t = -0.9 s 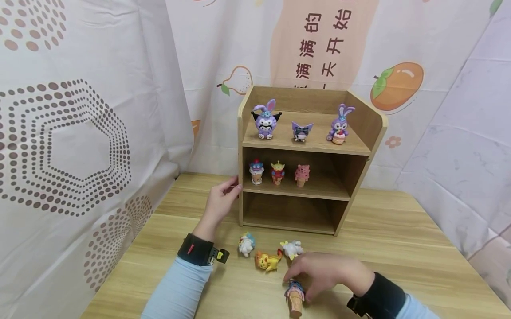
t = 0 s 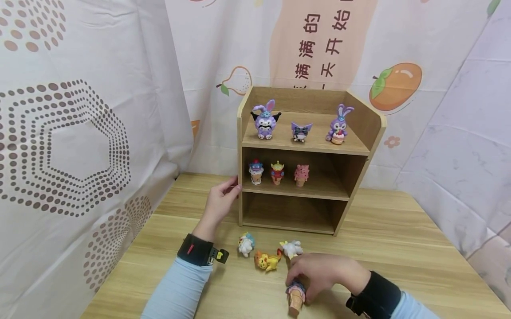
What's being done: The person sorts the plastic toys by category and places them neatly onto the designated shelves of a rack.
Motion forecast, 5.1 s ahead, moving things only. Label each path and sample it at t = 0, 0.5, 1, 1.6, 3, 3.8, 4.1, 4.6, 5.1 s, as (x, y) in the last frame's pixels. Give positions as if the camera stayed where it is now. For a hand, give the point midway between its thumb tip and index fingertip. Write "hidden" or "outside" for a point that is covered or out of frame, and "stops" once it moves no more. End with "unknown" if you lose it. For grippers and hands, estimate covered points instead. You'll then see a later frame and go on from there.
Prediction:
blue and pink ice cream cone figurine: (296, 298) (299, 291) (297, 293) (297, 291) (298, 280) (307, 256) (312, 243) (321, 222) (326, 210)
right hand: (303, 298) (308, 294) (310, 289) (305, 294) (306, 282) (309, 260) (313, 247) (326, 223) (333, 208)

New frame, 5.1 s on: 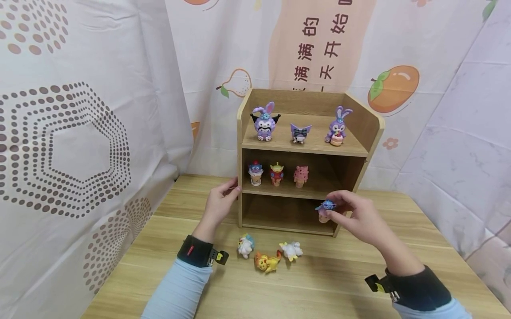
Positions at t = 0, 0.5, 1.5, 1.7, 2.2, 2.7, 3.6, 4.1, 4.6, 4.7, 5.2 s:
blue and pink ice cream cone figurine: (325, 211) (330, 195) (326, 178) stops
right hand: (333, 209) (338, 191) (334, 171) (334, 170) (332, 169) (332, 170) (333, 169) (339, 171) (329, 186) (326, 190) (312, 211)

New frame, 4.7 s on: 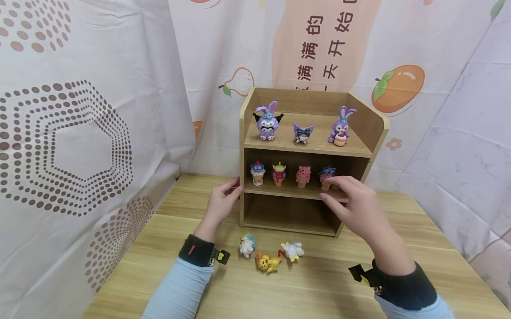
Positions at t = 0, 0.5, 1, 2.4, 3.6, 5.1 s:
white and yellow long-eared figurine: (293, 252) (293, 252) (293, 252) (290, 251) (283, 246) (291, 227)
right hand: (329, 190) (314, 211) (301, 232) (293, 257) (290, 249) (293, 231)

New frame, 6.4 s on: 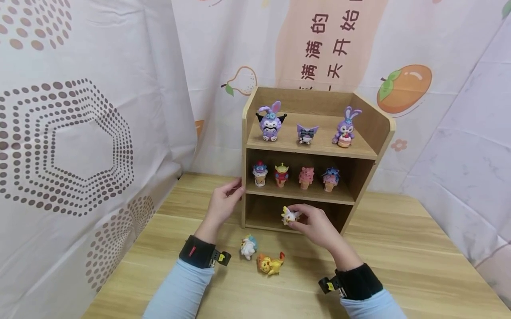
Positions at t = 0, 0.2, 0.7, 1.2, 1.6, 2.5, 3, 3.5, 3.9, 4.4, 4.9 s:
white and yellow long-eared figurine: (290, 215) (286, 215) (277, 211) (268, 207) (263, 208) (258, 210) stops
right hand: (293, 218) (289, 217) (280, 212) (270, 209) (265, 209) (260, 211) (261, 210) (268, 210) (279, 211) (285, 219) (288, 223)

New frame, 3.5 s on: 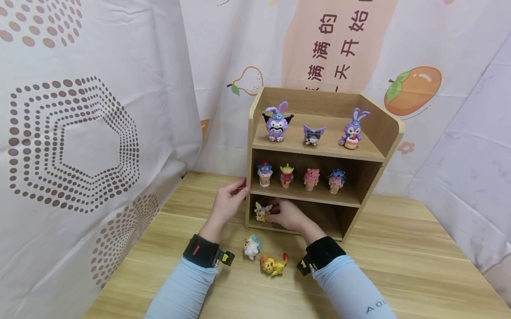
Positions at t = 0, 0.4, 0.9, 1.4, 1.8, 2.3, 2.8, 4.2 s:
right hand: (272, 211) (283, 212) (289, 220) (293, 224) (285, 238) (273, 260) (268, 266) (266, 272)

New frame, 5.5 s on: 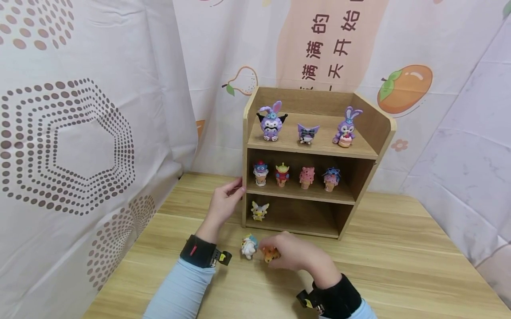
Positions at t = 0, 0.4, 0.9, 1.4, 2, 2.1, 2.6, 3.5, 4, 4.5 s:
yellow and orange Pikachu figurine: (270, 254) (276, 245) (282, 236) (288, 229) (292, 220) (293, 218) (292, 215) stops
right hand: (268, 259) (273, 249) (281, 240) (287, 232) (292, 222) (293, 220) (293, 215) stops

